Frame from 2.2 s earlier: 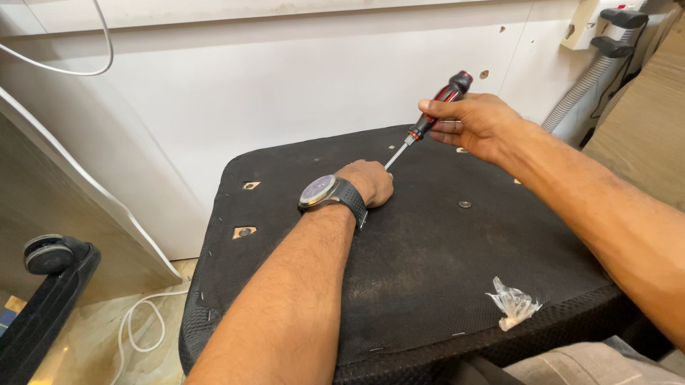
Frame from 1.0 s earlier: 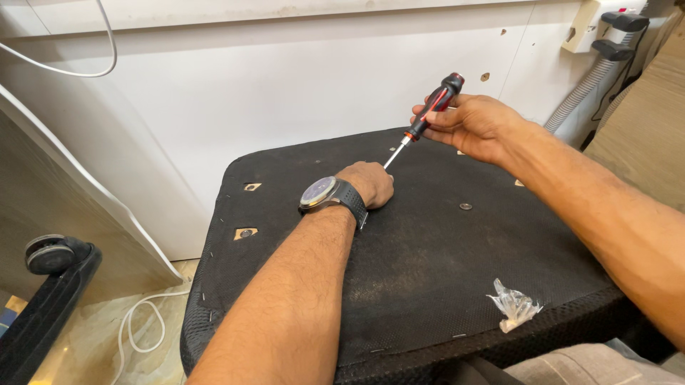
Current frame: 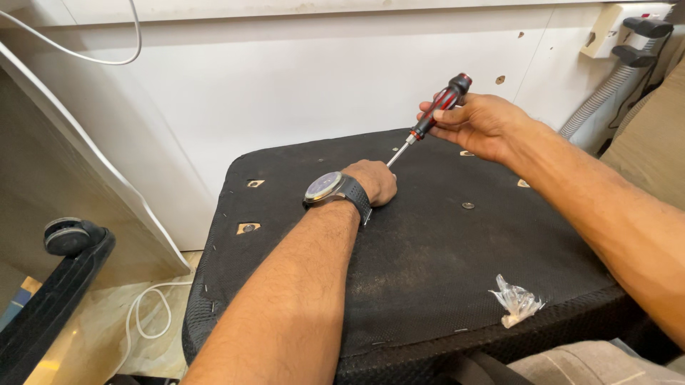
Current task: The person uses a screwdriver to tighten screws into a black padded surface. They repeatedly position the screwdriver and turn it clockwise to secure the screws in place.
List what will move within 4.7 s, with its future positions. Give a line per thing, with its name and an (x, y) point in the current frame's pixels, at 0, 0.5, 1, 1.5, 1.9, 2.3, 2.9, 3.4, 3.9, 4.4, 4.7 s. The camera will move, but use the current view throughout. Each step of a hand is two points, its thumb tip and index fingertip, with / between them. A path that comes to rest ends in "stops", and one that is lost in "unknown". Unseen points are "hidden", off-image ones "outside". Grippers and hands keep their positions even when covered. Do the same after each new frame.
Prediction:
right hand: (434, 109)/(433, 100) (431, 111)/(441, 113) (431, 115)/(432, 108) (431, 112)/(438, 114) (430, 112)/(437, 114) (431, 110)/(434, 109) (430, 112)/(438, 116) (431, 110)/(429, 106) (429, 109)/(429, 100) (432, 111)/(441, 113) (433, 110)/(440, 109)

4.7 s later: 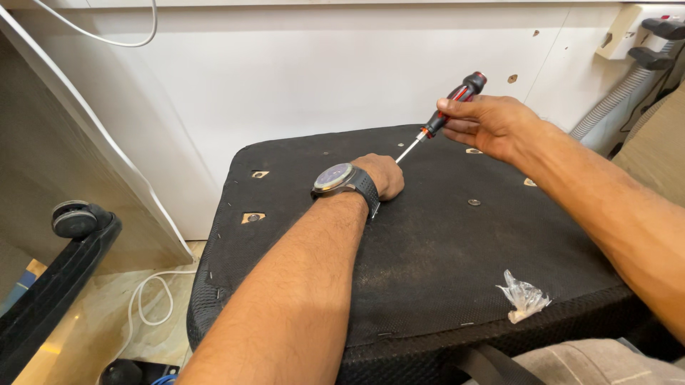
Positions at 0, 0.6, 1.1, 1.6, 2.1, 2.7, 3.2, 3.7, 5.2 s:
right hand: (444, 106)/(451, 106) (445, 105)/(439, 96) (443, 107)/(451, 106) (443, 108)/(444, 103) (443, 106)/(451, 108) (443, 104)/(448, 110) stops

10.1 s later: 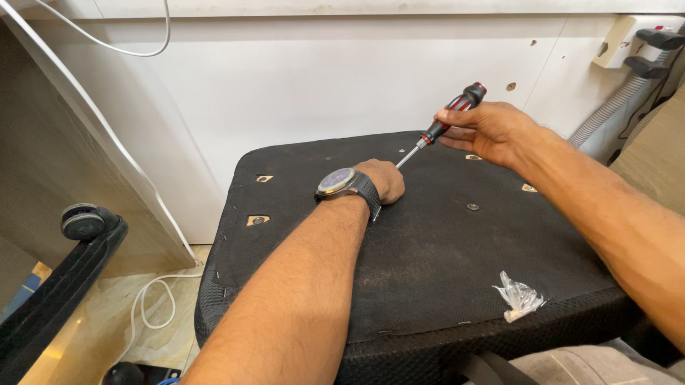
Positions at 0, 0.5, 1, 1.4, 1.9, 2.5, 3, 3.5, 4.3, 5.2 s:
right hand: (441, 116)/(447, 115) (440, 114)/(443, 115) (439, 114)/(444, 114) (443, 113)/(452, 115) (447, 114)/(447, 111) (443, 112)/(446, 116) (445, 118)/(440, 108) (441, 111)/(447, 109) (449, 110)/(448, 101) (442, 110)/(446, 108)

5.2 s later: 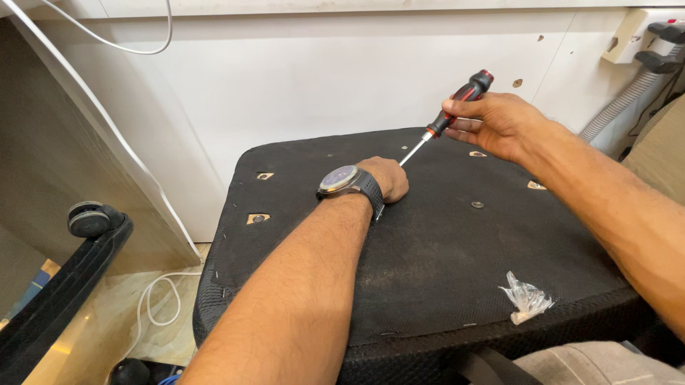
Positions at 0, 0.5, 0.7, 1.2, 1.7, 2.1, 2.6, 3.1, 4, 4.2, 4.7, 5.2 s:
red and black screwdriver: (442, 122) (444, 129) (439, 123) (443, 130) (434, 126) (436, 122) (442, 132) (437, 126) (451, 111) (481, 101) (488, 111) (475, 116)
left hand: (397, 185)/(390, 184) (395, 185)/(390, 190) (395, 184)/(391, 187) (393, 186)/(389, 190) (393, 185)/(387, 188) (394, 184)/(389, 190) (393, 187)/(388, 192) (394, 187)/(388, 190) (412, 181)/(407, 182) (465, 188)/(451, 181) (480, 204)/(468, 197) (484, 206)/(462, 190)
right hand: (447, 108)/(451, 106) (445, 107)/(450, 108) (447, 105)/(448, 104) (446, 106)/(452, 111) (445, 110)/(440, 103) (444, 105)/(444, 105) (447, 108)/(450, 112) (446, 109)/(447, 104) (455, 86)/(458, 88) (479, 65)/(481, 67) (479, 67)/(475, 65) (456, 66)/(466, 82)

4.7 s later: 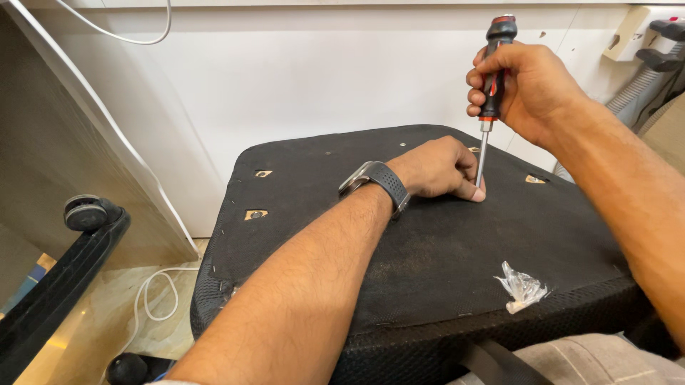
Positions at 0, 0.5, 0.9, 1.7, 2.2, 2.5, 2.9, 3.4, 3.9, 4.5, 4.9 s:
red and black screwdriver: (490, 107) (478, 112) (458, 118) (425, 124) (421, 132) (417, 134) (417, 134) (414, 136) (412, 128) (448, 110) (491, 102)
left hand: (481, 200)/(470, 193) (485, 202)/(463, 186) (480, 200)/(456, 192) (399, 84)/(404, 84) (414, 90)/(409, 85) (403, 93)/(397, 88) (408, 89)/(401, 83) (404, 93)/(406, 92) (412, 88)/(407, 80) (454, 90)/(429, 70) (471, 170)/(444, 156)
right hand: (482, 62)/(479, 60) (460, 62)/(469, 78) (441, 100)/(447, 104) (423, 119)/(418, 116) (427, 145)/(422, 139) (431, 165)/(429, 143) (431, 159)/(425, 138) (432, 176)/(435, 161) (432, 158)/(422, 158) (445, 118)/(433, 106) (474, 70)/(471, 75)

